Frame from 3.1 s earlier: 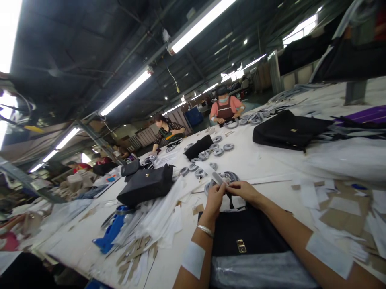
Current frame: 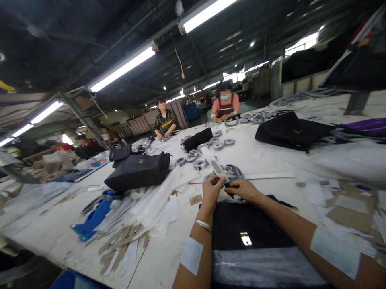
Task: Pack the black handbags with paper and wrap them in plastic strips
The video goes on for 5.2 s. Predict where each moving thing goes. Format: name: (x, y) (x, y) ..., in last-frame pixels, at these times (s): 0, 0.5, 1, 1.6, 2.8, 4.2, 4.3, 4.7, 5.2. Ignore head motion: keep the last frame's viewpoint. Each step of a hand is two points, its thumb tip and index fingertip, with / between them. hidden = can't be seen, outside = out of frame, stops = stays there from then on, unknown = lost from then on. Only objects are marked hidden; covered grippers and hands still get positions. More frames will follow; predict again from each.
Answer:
short translucent plastic sleeve: (213, 164) (216, 168) (222, 178) (218, 171) (220, 176) (220, 184) (219, 184) (218, 185) (221, 176)
left hand: (225, 178)/(225, 178) (228, 184)/(225, 183) (231, 193)/(226, 193) (226, 179)/(222, 176) (224, 175)/(223, 176) (215, 175)/(214, 175) (212, 174)/(212, 174) (210, 173)/(209, 174) (224, 175)/(221, 170)
right hand: (224, 190)/(231, 195) (225, 194)/(226, 189) (228, 194)/(225, 190) (226, 185)/(223, 185) (225, 182)/(223, 181) (226, 198)/(229, 200) (228, 202)/(232, 203) (232, 202)/(238, 205) (224, 186)/(219, 181)

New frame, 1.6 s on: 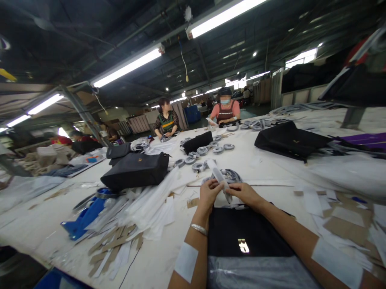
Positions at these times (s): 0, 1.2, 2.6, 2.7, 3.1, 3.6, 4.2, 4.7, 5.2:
short translucent plastic sleeve: (218, 175) (220, 180) (219, 188) (218, 188) (217, 189) (220, 180) (227, 188) (230, 189) (232, 194)
left hand: (225, 184)/(221, 180) (223, 180)/(223, 181) (214, 178)/(213, 178) (212, 178)/(211, 177) (209, 176)/(209, 177) (224, 179)/(221, 174) (228, 187)/(229, 182) (233, 190)/(234, 183) unknown
right hand: (225, 190)/(221, 189) (224, 186)/(222, 185) (225, 203)/(227, 205) (226, 207)/(230, 209) (230, 207)/(236, 210) (223, 190)/(218, 185) (235, 175)/(230, 172) (234, 177)/(233, 178) (240, 173)/(240, 175)

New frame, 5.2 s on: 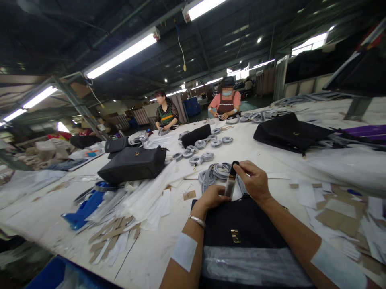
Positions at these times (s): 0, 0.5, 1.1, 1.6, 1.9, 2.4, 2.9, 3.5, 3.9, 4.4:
black handbag with wrapped handles: (241, 245) (241, 245) (237, 253) (245, 264) (245, 265) (244, 264) (245, 260) stops
short translucent plastic sleeve: (227, 188) (229, 193) hidden hidden hidden (231, 212) stops
long translucent plastic strip: (247, 265) (247, 265) (247, 265) (247, 265) (247, 265) (247, 265) (242, 256) (246, 254) (248, 259) (250, 263)
right hand: (235, 166)/(235, 169) (237, 165)/(236, 167) (228, 167)/(228, 170) (241, 247)/(234, 246) (238, 253)/(233, 252) outside/(242, 253) (260, 264)/(245, 245) (279, 283)/(251, 265) outside/(262, 277) (252, 269)/(250, 263)

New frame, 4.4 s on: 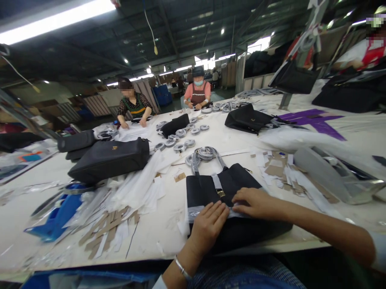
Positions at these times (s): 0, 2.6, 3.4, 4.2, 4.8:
long translucent plastic strip: (230, 210) (229, 210) (239, 205) (223, 204) (229, 202)
left hand: (222, 219)/(230, 209) (227, 198)/(243, 191) (250, 191)/(250, 187) (265, 189)/(257, 183) (260, 190)/(254, 181)
right hand: (234, 206)/(232, 205) (241, 213)/(230, 205) (279, 210)/(274, 209) (259, 191)/(254, 193) (267, 185)/(264, 185)

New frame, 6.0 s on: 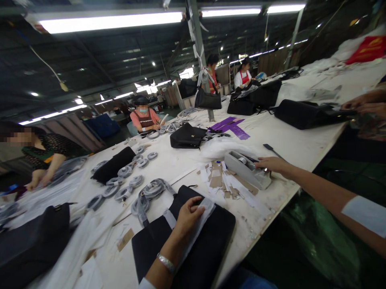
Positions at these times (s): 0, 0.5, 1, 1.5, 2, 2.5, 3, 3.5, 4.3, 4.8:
right hand: (254, 162)/(257, 167) (266, 162)/(265, 164) unknown

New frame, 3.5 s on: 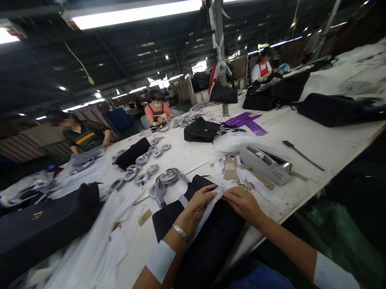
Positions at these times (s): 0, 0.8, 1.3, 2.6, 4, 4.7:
long translucent plastic strip: (206, 214) (207, 214) (205, 214) (209, 207) (208, 212) (201, 224)
left hand: (219, 194)/(217, 186) (221, 195)/(217, 186) (220, 194)/(217, 188) (220, 194)/(216, 185) (218, 198)/(213, 184) (214, 234)/(212, 213)
right hand: (224, 199)/(222, 197) (225, 194)/(224, 194) (227, 196)/(223, 193) (232, 186)/(229, 185) (226, 200)/(217, 190) (232, 202)/(223, 188)

